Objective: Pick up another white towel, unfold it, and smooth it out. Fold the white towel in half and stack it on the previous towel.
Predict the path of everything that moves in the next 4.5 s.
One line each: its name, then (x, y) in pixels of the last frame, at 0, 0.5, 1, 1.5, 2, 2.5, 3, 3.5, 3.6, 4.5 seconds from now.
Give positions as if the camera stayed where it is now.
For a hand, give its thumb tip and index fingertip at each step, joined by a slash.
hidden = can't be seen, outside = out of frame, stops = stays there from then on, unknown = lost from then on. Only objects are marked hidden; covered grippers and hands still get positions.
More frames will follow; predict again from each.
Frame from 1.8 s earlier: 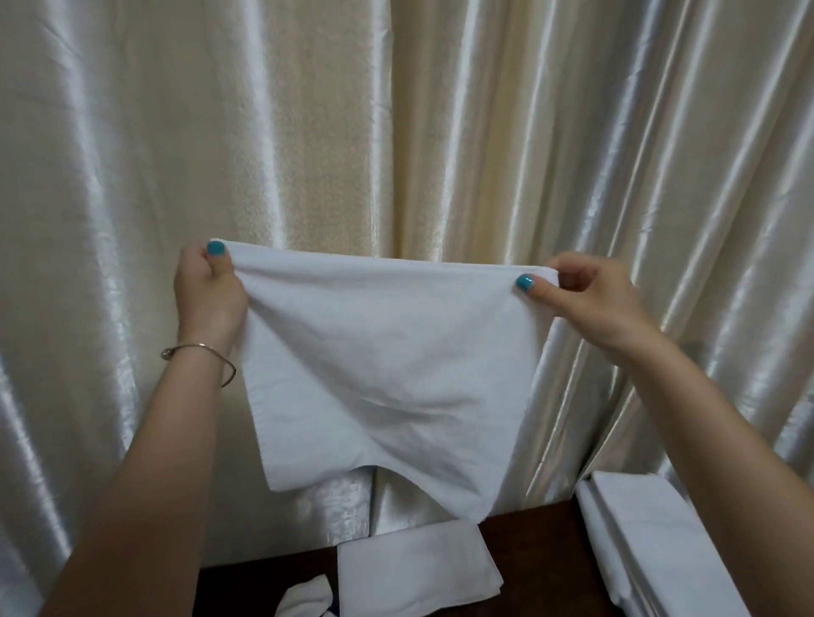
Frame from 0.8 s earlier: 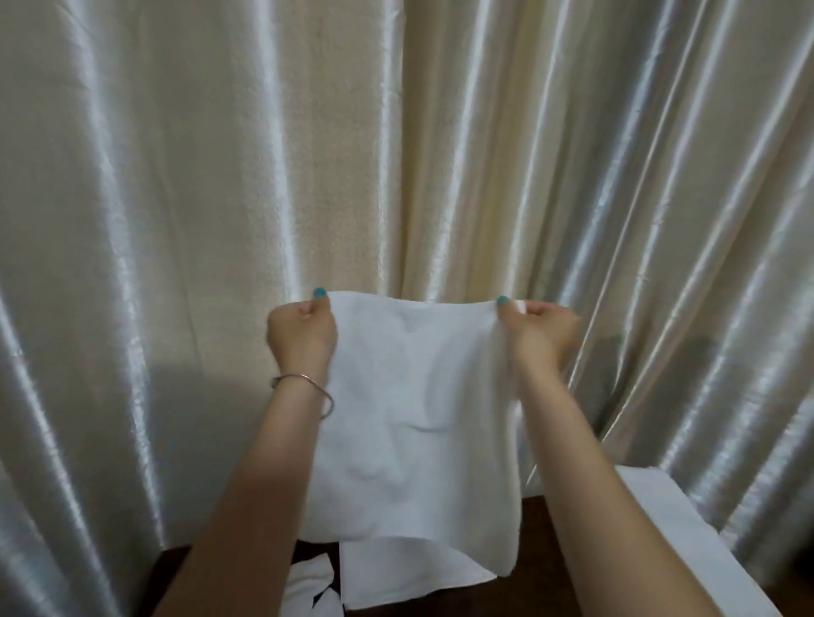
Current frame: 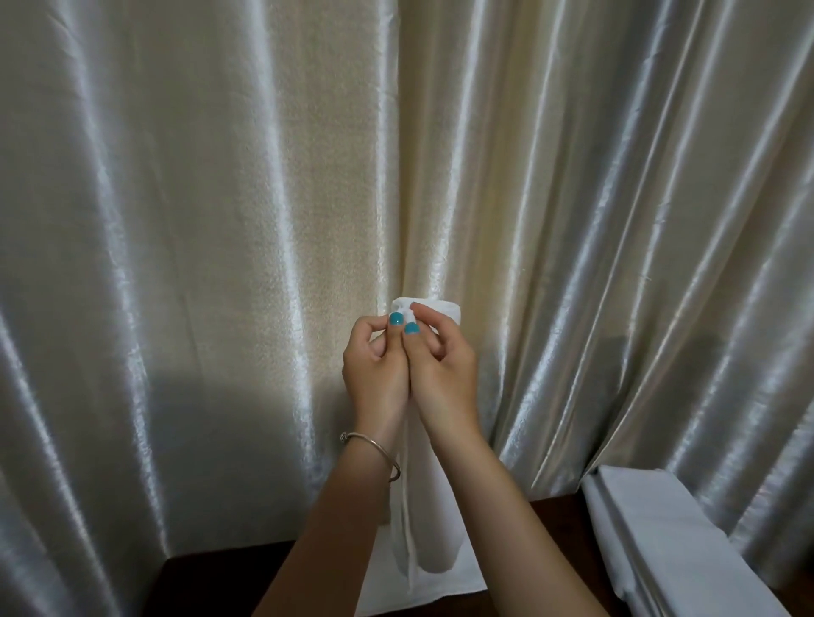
white towel: (426, 490) (389, 422) (387, 441) (425, 453) (425, 458) (413, 424) (397, 382) (415, 394) (404, 415) (424, 524)
left hand: (403, 319)/(403, 329) (345, 285)/(352, 296) (328, 282)/(332, 299) (352, 282)/(343, 276) (462, 352)/(422, 347) (395, 283)/(356, 296) (311, 272)/(314, 285) (306, 305)/(308, 331) (311, 323)/(307, 354) (350, 521)/(343, 527)
right hand: (405, 324)/(405, 307) (485, 308)/(485, 274) (459, 323)/(458, 346) (455, 301)/(475, 279) (437, 404)/(442, 369) (459, 427)/(458, 418) (518, 401)/(518, 398) (508, 376)/(498, 388) (502, 397)/(492, 404) (485, 501)/(490, 500)

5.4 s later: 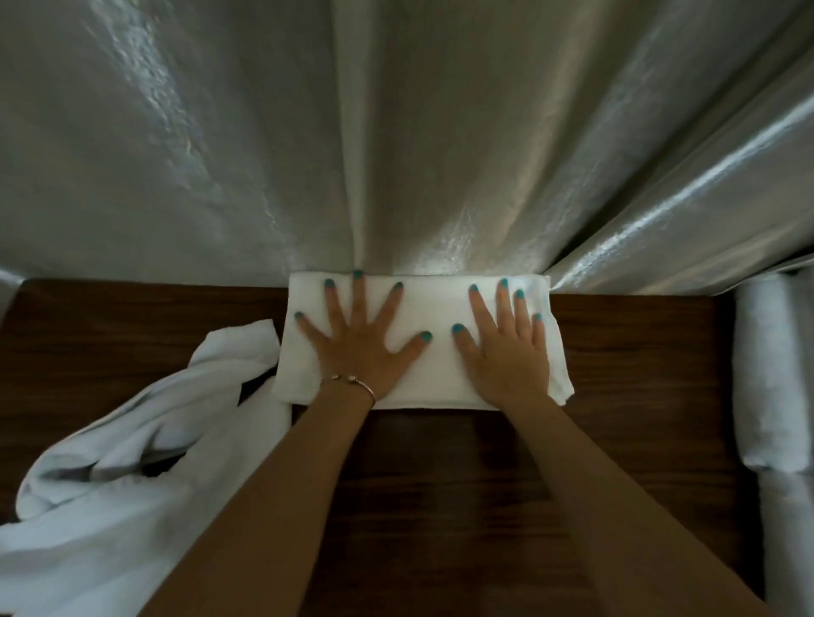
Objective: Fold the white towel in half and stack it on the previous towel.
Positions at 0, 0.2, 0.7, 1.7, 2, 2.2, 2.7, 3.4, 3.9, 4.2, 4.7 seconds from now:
left hand: (426, 331)/(397, 280) (426, 333)/(394, 280) (206, 390)/(175, 371) unknown
right hand: (457, 328)/(476, 286) (460, 326)/(478, 284) (335, 406)/(360, 350) unknown

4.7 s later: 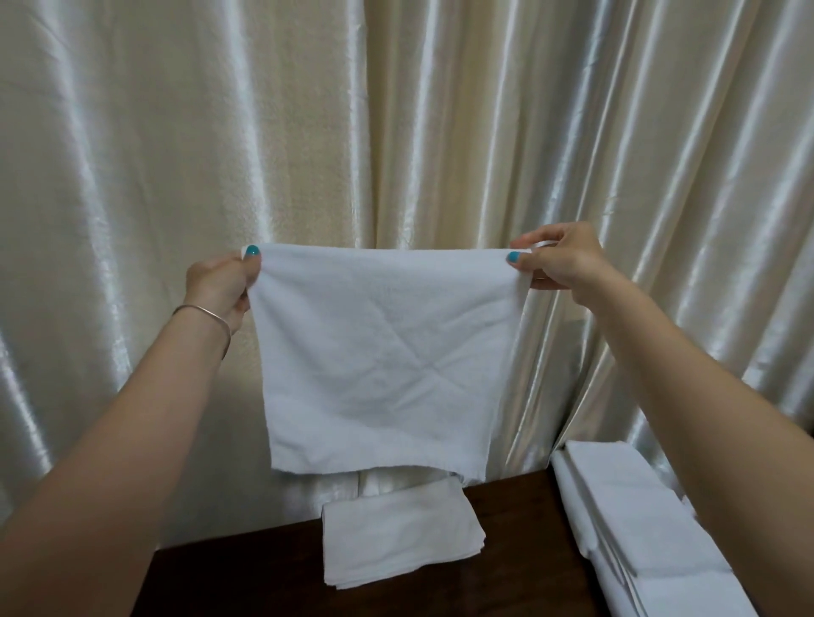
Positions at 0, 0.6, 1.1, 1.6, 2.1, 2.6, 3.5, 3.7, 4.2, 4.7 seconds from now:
white towel: (385, 359) (375, 375) (366, 357) (355, 349) (351, 340) (368, 387) (365, 382) (377, 366) (376, 378) (390, 349)
left hand: (263, 256)/(260, 260) (264, 257)/(260, 258) (238, 243)/(239, 253) (217, 230)/(226, 240) (206, 220)/(205, 231) (232, 284)/(243, 291) (259, 306)/(268, 270) (253, 319)/(248, 280) (263, 299)/(235, 266) (268, 327)/(260, 310)
right hand: (509, 258)/(514, 245) (483, 281)/(488, 258) (485, 266)/(493, 251) (479, 254)/(488, 246) (478, 235)/(485, 239) (484, 283)/(482, 291) (468, 304)/(462, 281) (473, 297)/(501, 262) (486, 298)/(498, 290) (495, 299)/(516, 276)

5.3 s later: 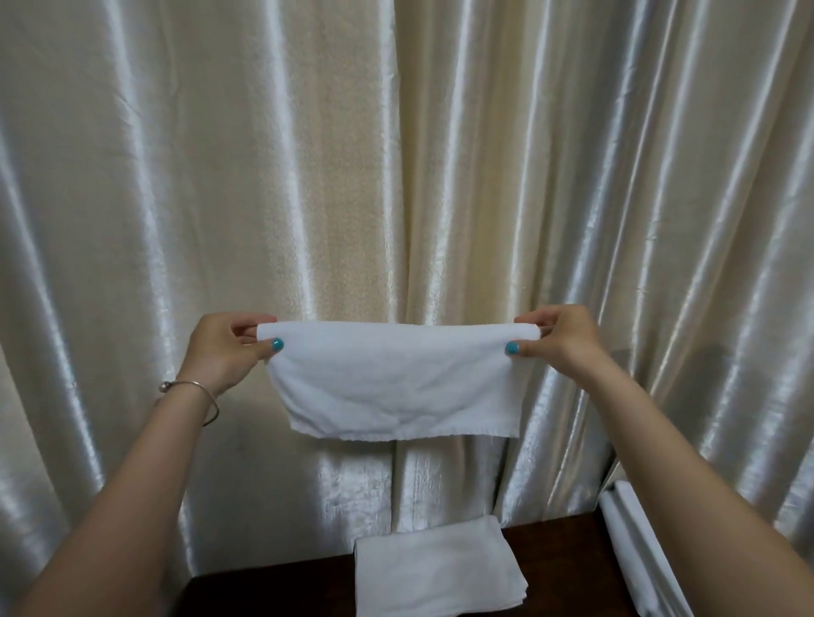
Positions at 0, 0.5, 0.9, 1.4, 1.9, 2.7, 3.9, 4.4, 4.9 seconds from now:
white towel: (401, 379) (397, 379) (417, 414) (431, 408) (445, 397) (434, 493) (450, 493) (469, 481) (442, 432)
left hand: (278, 344)/(274, 321) (258, 311)/(262, 320) (320, 360)/(331, 385) (330, 382)/(332, 395) (342, 387)/(359, 381) (379, 362)/(413, 359) (443, 366)/(471, 370) (473, 417)/(456, 301) (447, 336)/(417, 343)
right hand: (508, 354)/(515, 328) (520, 319)/(530, 327) (509, 354)/(504, 370) (535, 370)/(521, 366) (550, 386)/(530, 384) (388, 416)/(404, 367) (456, 378)/(441, 375) (453, 373)/(454, 386) (473, 471)/(474, 453)

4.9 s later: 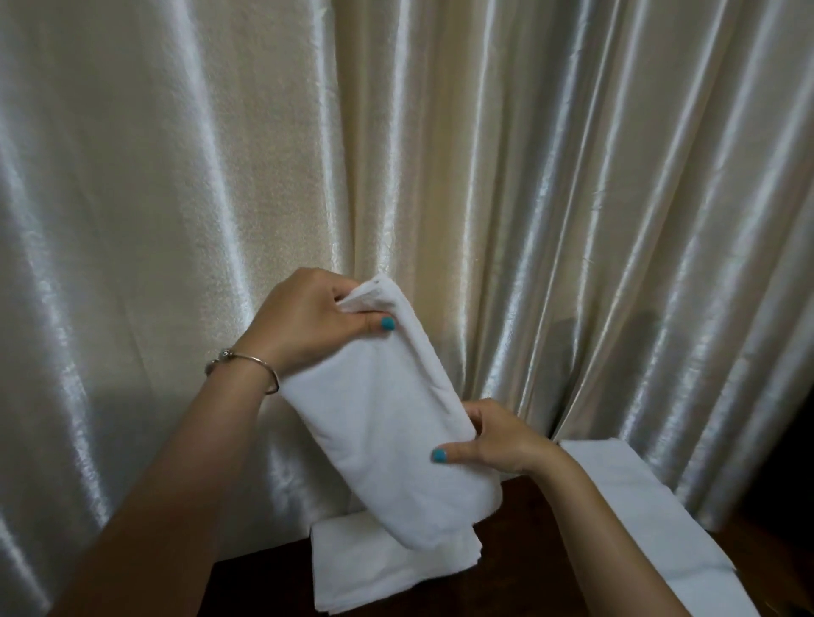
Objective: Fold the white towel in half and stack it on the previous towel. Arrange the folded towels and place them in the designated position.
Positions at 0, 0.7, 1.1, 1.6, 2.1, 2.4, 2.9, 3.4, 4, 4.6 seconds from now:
white towel: (394, 420) (388, 462) (399, 525) (396, 542) (395, 542) (395, 542) (395, 542) (398, 562) (489, 566) (659, 462)
left hand: (397, 316)/(364, 324) (309, 415)/(300, 437) (314, 524)/(307, 519) (328, 539)/(313, 539) (388, 532)/(378, 512) (373, 544)/(338, 522) (365, 544)/(340, 523) (357, 552)/(335, 578) (439, 520)/(435, 526) (629, 390)/(619, 390)
right hand: (428, 456)/(429, 436) (483, 402)/(478, 422) (462, 481)/(466, 484) (454, 503)/(459, 494) (395, 527)/(393, 503) (414, 523)/(420, 496) (427, 520)/(441, 493) (433, 541)/(464, 554) (554, 589)/(560, 601) (690, 503)/(705, 512)

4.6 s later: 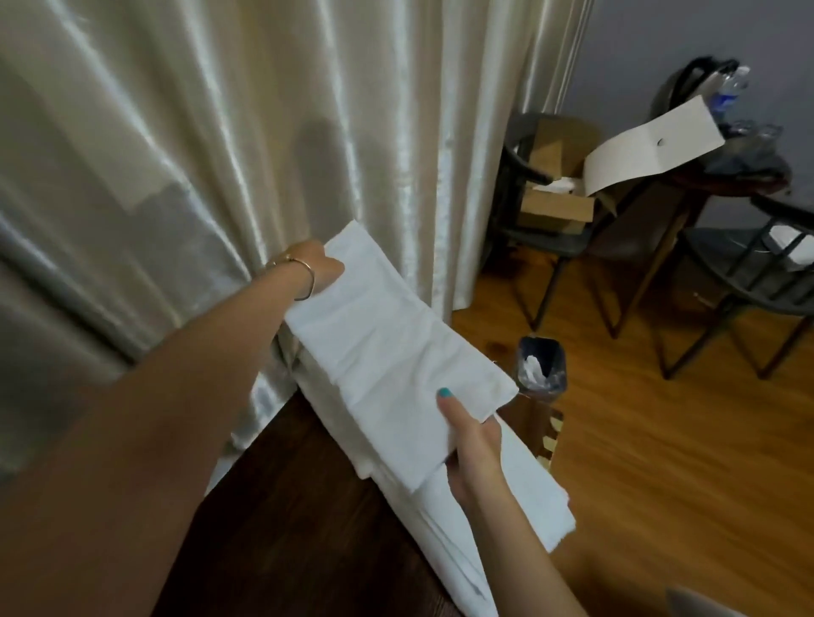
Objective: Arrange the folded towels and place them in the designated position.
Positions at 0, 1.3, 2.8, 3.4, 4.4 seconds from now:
left hand: (333, 264)/(325, 265) (395, 320)/(384, 302) (450, 417)/(407, 381) (475, 376)/(421, 359) (408, 355)/(390, 331)
right hand: (435, 395)/(453, 384) (407, 399)/(429, 368) (414, 512)/(465, 418) (466, 469)/(482, 377) (436, 384)/(425, 351)

